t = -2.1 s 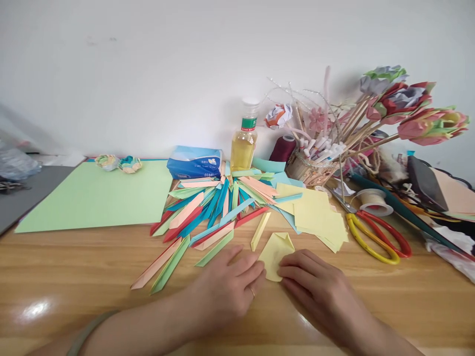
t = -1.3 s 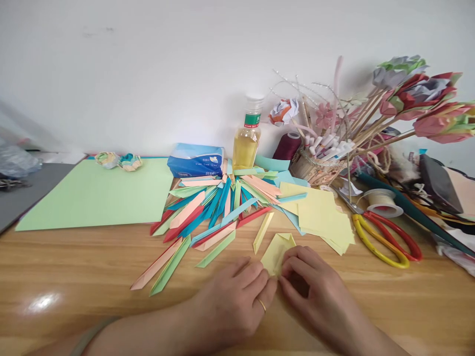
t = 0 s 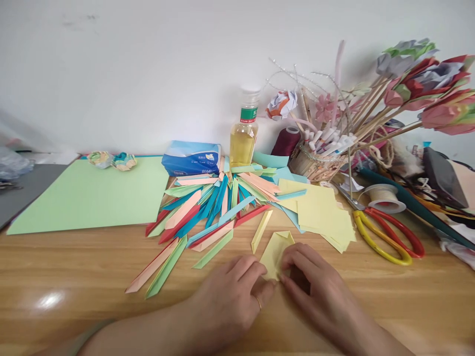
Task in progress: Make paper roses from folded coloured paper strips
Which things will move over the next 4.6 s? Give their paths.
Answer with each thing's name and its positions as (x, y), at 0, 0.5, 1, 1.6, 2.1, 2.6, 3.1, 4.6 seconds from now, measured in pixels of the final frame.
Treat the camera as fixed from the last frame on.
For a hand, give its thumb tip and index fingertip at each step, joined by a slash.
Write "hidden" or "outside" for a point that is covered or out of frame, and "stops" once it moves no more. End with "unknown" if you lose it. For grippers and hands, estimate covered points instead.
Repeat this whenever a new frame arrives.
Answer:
yellow folded paper strip: (276, 254) (282, 262) (289, 286) (289, 290) (289, 291) (290, 291) (290, 289) (278, 256)
left hand: (266, 293)/(268, 283) (261, 287)/(265, 277) (254, 279)/(262, 272) (252, 275)/(262, 271) (253, 274)/(264, 269) (252, 273)/(263, 270) (253, 275)/(263, 269) (267, 264)/(264, 273)
right hand: (289, 269)/(285, 278) (277, 309)/(268, 283) (282, 253)/(279, 259) (288, 270)/(273, 263) (291, 272)/(271, 261) (293, 272)/(271, 260) (304, 270)/(287, 268) (303, 261)/(302, 271)

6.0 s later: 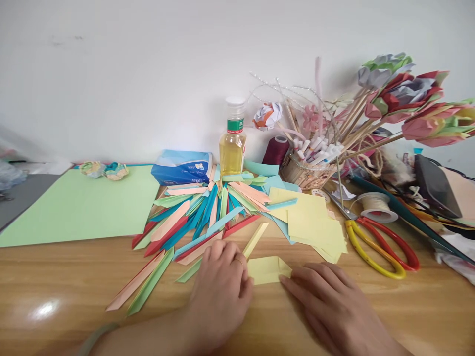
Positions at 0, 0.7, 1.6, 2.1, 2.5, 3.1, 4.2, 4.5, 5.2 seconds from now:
yellow folded paper strip: (266, 270) (267, 270) (277, 297) (271, 283) (267, 277) (264, 273) (263, 273) (263, 273) (266, 273)
left hand: (242, 273)/(243, 281) (250, 288)/(260, 282) (264, 297)/(274, 279) (257, 291)/(259, 289) (248, 279)/(247, 285) (249, 274)/(249, 286) (238, 271)/(240, 283) (240, 272)/(249, 272) (249, 294)/(258, 285)
right hand: (304, 294)/(281, 282) (306, 298)/(283, 282) (307, 344)/(279, 317) (297, 293)/(278, 277) (291, 285)/(278, 278) (288, 271)/(284, 283) (288, 271)/(285, 282) (288, 272)/(285, 277) (300, 300)/(277, 277)

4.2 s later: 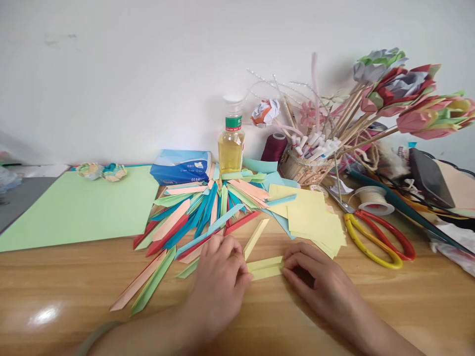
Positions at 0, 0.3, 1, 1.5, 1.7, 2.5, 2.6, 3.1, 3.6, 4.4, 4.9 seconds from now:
yellow folded paper strip: (265, 268) (265, 268) (268, 268) (267, 269) (268, 265) (264, 264) (264, 265) (272, 264) (258, 270) outside outside
left hand: (241, 267)/(242, 278) (242, 268)/(251, 267) (252, 288)/(260, 280) (251, 271)/(251, 283) (249, 265)/(249, 272) (244, 257)/(242, 261) (241, 257)/(242, 262) (242, 271)/(260, 265) (249, 278)/(246, 292) (247, 349)/outside outside
right hand: (289, 265)/(287, 276) (290, 266)/(286, 271) (302, 293)/(278, 271) (291, 277)/(280, 277) (285, 265)/(283, 273) (282, 254)/(288, 260) (284, 253)/(286, 257) (288, 253)/(280, 258) (268, 286)/(263, 283) unknown

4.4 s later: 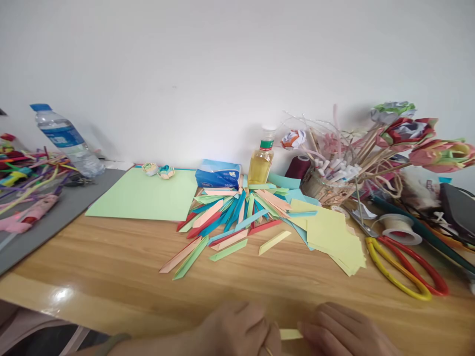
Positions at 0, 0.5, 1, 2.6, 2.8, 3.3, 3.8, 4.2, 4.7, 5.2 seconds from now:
yellow folded paper strip: (289, 334) (279, 338) (300, 273) (269, 231) (271, 229) (270, 229) (270, 235) (287, 225) (281, 234) (273, 251)
pink and red folded paper strips: (229, 239) (229, 239) (229, 239) (229, 239) (229, 239) (237, 236) (247, 226) (255, 211) (227, 196) (256, 237)
left hand: (269, 319)/(267, 333) (252, 329)/(258, 338) (191, 264)/(189, 257) (273, 333)/(263, 326) (228, 238)/(228, 241) (227, 237)/(226, 241) (235, 233)/(238, 232) (256, 218)/(260, 220) (228, 201)/(232, 206) (259, 240)/(266, 241)

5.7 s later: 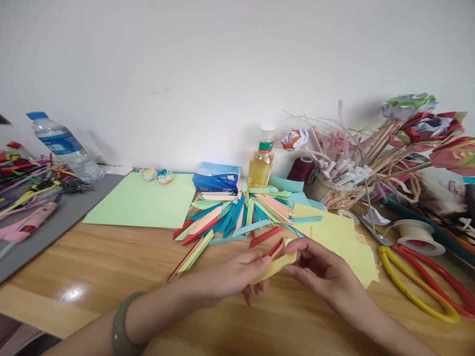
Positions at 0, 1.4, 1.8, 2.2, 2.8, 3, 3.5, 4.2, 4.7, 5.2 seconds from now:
yellow folded paper strip: (275, 267) (235, 213) (236, 219) (242, 235) (245, 232) (243, 232) (246, 237) (259, 253) (242, 276) (245, 282)
pink and red folded paper strips: (273, 251) (230, 210) (231, 214) (237, 230) (240, 227) (238, 228) (242, 231) (253, 251) (238, 270) (238, 273)
green folded paper strip: hidden (229, 265) (254, 226) (241, 227) (245, 228) (242, 229) (246, 236) (260, 251) (248, 276) (249, 285)
left hand: (274, 257)/(285, 262) (240, 217)/(247, 224) (245, 221)/(251, 226) unknown
right hand: (286, 263)/(284, 255) (254, 260)/(247, 269) (268, 221)/(267, 225) (254, 244)/(251, 247) (255, 250)/(248, 244) (254, 254)/(244, 248) (263, 248)/(254, 237) (263, 241)/(253, 228) (255, 253)/(253, 254) (268, 242)/(256, 243)

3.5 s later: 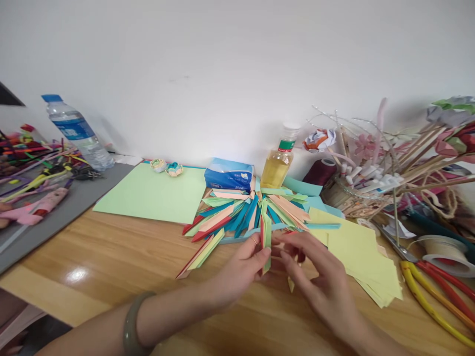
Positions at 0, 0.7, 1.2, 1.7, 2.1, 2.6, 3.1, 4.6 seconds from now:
yellow folded paper strip: (265, 242) (278, 261) (259, 283) (260, 290) stops
yellow folded paper strip: (292, 277) (292, 277) (292, 277) (292, 277) (297, 273) (283, 250) (289, 246) (297, 205)
pink and red folded paper strips: (262, 235) (273, 258) (254, 276) stops
green folded paper strip: (268, 242) (281, 260) (266, 285) (266, 294) stops
red folded paper strip: (281, 240) (281, 240) (281, 240) (281, 240) (281, 240) (280, 245) (283, 239) (251, 226)
left hand: (277, 246)/(283, 236) (286, 268)/(282, 281) (251, 224)/(254, 229) (242, 210)/(243, 213) (243, 212)/(245, 217) (246, 211)/(246, 221) (268, 241)/(271, 236) (259, 223)/(257, 217)
right hand: (282, 255)/(272, 242) (282, 248)/(271, 232) (273, 260)/(269, 259) (287, 248)/(272, 248) (304, 262)/(300, 268) (294, 241)/(292, 252) (298, 246)/(300, 253) (298, 212)/(308, 225)

